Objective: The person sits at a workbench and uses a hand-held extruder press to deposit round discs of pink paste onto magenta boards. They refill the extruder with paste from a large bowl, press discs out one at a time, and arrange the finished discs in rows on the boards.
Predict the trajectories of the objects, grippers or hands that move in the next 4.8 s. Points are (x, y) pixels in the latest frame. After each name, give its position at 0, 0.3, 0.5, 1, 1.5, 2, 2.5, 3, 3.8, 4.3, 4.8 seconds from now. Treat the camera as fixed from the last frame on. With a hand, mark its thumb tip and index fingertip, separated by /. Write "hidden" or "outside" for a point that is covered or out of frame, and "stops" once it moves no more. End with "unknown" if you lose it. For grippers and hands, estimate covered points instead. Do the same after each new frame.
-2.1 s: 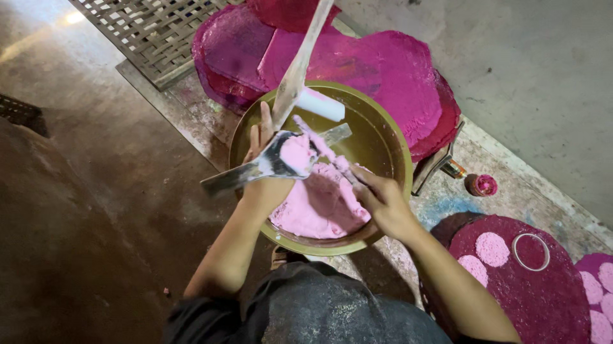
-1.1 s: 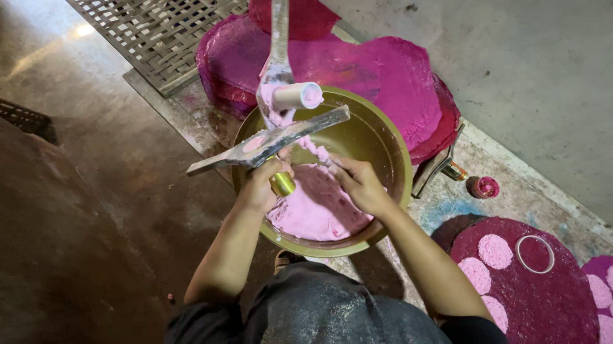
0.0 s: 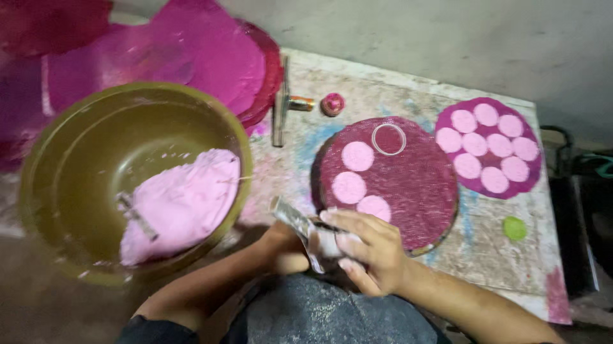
hand-held extruder press with brass barrel: (324, 244) (395, 211) (448, 212) (465, 216) (440, 198) (386, 199) (366, 164) (371, 155) (372, 157) (410, 152) (468, 162)
white ring mould: (389, 140) (389, 140) (389, 140) (352, 152) (346, 180) (351, 167) (351, 167) (351, 167) (351, 167) (351, 167) (365, 149)
left hand: (331, 261)/(341, 243) (370, 227)/(384, 205) (381, 143)/(382, 124) (327, 165)/(328, 156) (340, 215)/(346, 190) (314, 117)/(346, 106) (303, 109)/(314, 112) (316, 101)/(326, 106) (315, 103)/(326, 108) (346, 184)/(343, 153) (358, 181)/(362, 132)
right hand: (341, 266)/(337, 230) (433, 275)/(390, 224) (442, 277)/(429, 236) (444, 269)/(433, 235) (431, 251)/(425, 224) (426, 210)/(396, 230) (393, 175)/(396, 212) (396, 171)/(401, 194) (394, 169)/(397, 193) (444, 184)/(411, 184) (493, 198)/(455, 181)

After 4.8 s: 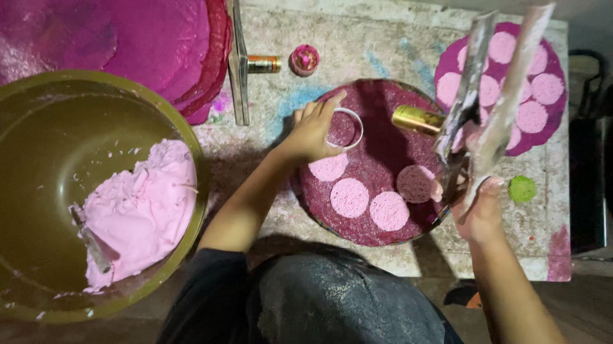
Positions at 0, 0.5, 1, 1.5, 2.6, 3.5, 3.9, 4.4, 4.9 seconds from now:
hand-held extruder press with brass barrel: (471, 134) (385, 131) (360, 113) (352, 104) outside outside outside outside (46, 228)
metal paste knife: (92, 241) (92, 241) (92, 241) (92, 241) (92, 241) (92, 241) (80, 235) (62, 227) (36, 215)
left hand: (341, 157)/(342, 96) (295, 47)/(347, 54) (276, 58)/(305, 72) (270, 36)/(299, 58) outside/(242, 320) (43, 253)/(36, 241) (3, 241)/outside outside (74, 238)/(25, 214)
right hand: (500, 184)/(455, 154) (424, 138)/(407, 171) (389, 121)/(400, 148) (379, 117)/(384, 130) outside/(250, 299) (106, 212)/(64, 192) (147, 159)/(140, 156) (144, 222)/(133, 221) (71, 204)/(78, 192)

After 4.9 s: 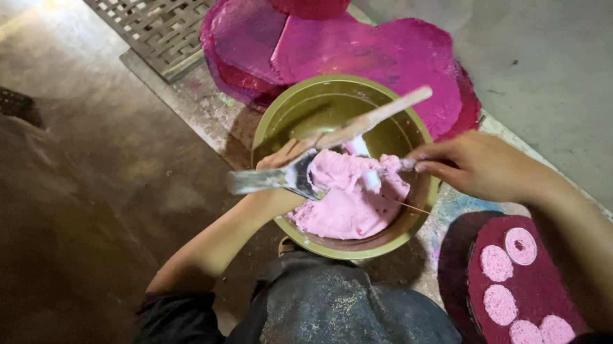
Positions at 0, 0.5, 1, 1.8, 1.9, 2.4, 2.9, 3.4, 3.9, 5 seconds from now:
hand-held extruder press with brass barrel: (316, 164) (315, 144) (323, 161) (332, 159) (324, 154) (291, 117) (259, 93) (454, 236) outside (576, 259)
metal paste knife: (397, 166) (386, 165) (382, 180) (354, 170) (356, 166) (335, 185) (312, 191) (304, 206) stops
left hand: (320, 183)/(318, 148) (324, 167)/(321, 152) (326, 177)/(325, 164) (328, 179)/(334, 142) (321, 166)/(321, 138) (304, 139)/(298, 116) (275, 112)/(255, 93) (412, 264)/(428, 242) outside/(515, 335) (561, 177)/(584, 180)
right hand: (412, 174)/(397, 167) (445, 195)/(428, 178) (422, 195)/(405, 185) (384, 194)/(373, 177) (390, 197)/(374, 174) (356, 200)/(347, 179) (343, 219)/(330, 197) (574, 233)/(549, 168) outside (601, 302)/(556, 300)

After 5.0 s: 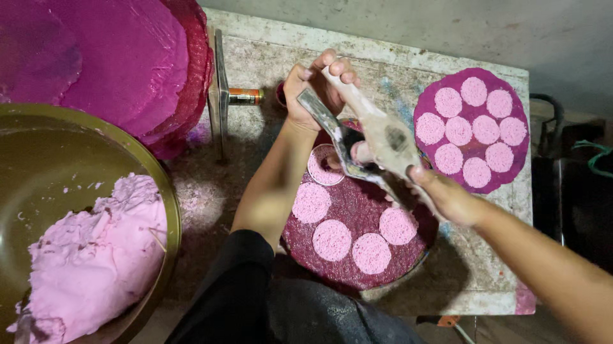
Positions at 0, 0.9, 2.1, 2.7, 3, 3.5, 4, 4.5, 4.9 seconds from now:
hand-held extruder press with brass barrel: (375, 148) (451, 225) (503, 282) (438, 239) (348, 256) (332, 195) (346, 185) (345, 192) (345, 183)
white ring mould: (327, 164) (327, 164) (330, 247) (314, 208) stops
left hand: (308, 73)/(326, 65) (324, 128)/(332, 123) (329, 266)/(327, 204) (325, 215)/(304, 159) (276, 173)/(333, 151) (251, 129)/(261, 130) (274, 115)/(283, 123) (270, 125)/(282, 130) (269, 111)/(284, 121)
right hand: (416, 172)/(396, 180) (468, 290)/(430, 213) outside/(452, 265) (438, 311)/(409, 251) (408, 261)/(364, 266) (374, 213)/(372, 244) (377, 211)/(378, 220) (370, 211)/(378, 241) (367, 206)/(369, 218)

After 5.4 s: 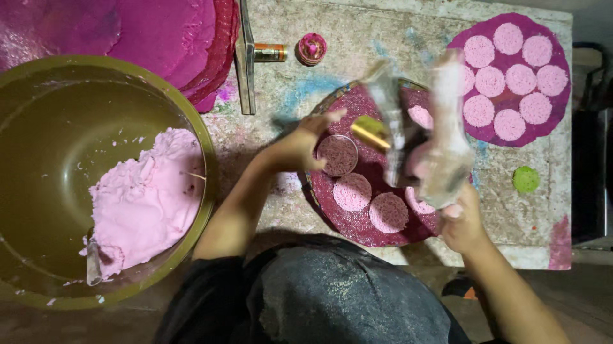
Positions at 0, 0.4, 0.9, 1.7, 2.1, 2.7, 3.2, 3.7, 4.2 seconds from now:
hand-held extruder press with brass barrel: (421, 148) (505, 187) (526, 223) (405, 154) (418, 145) (416, 143) (418, 136) (456, 132) (513, 177)
white ring mould: (337, 155) (342, 154) (390, 167) (393, 171) (393, 171) (393, 171) (393, 171) (393, 170) (389, 167)
left hand: (323, 161)/(343, 112) (333, 176)/(360, 123) (377, 187)/(405, 138) (329, 88)/(352, 110) (348, 80)/(364, 103) (347, 81)/(362, 103) (358, 75)/(384, 91) (374, 159)/(376, 152) (391, 187)/(388, 140)
right hand: (456, 210)/(424, 168) (516, 246)/(485, 195) (531, 282)/(498, 238) (438, 173)/(444, 200) (446, 165)/(451, 168) (445, 161)/(449, 173) (448, 155)/(449, 165) (480, 163)/(459, 175) (521, 218)/(478, 211)

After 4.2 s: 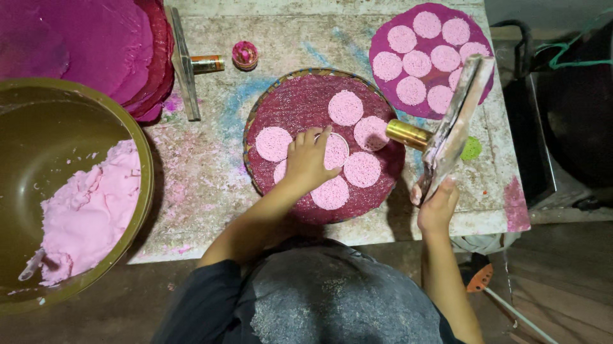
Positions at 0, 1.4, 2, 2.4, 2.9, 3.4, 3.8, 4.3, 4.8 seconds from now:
hand-held extruder press with brass barrel: (443, 141) (168, 314) (16, 222) outside outside outside (8, 202) outside outside
metal paste knife: (33, 265) (33, 265) outside outside outside outside outside outside outside
white ring mould: (330, 151) (299, 118) stops
left hand: (338, 171)/(326, 127) (150, 294)/(163, 277) (14, 272)/(37, 251) outside outside/(8, 254) (1, 207)/(22, 191) (34, 240)/(21, 217) outside outside
right hand: (455, 177)/(422, 181) (201, 303)/(223, 271) (41, 156)/outside (103, 224)/(123, 212) (40, 148)/outside (86, 170)/(77, 160) (54, 123)/(40, 112) outside (3, 200)/outside

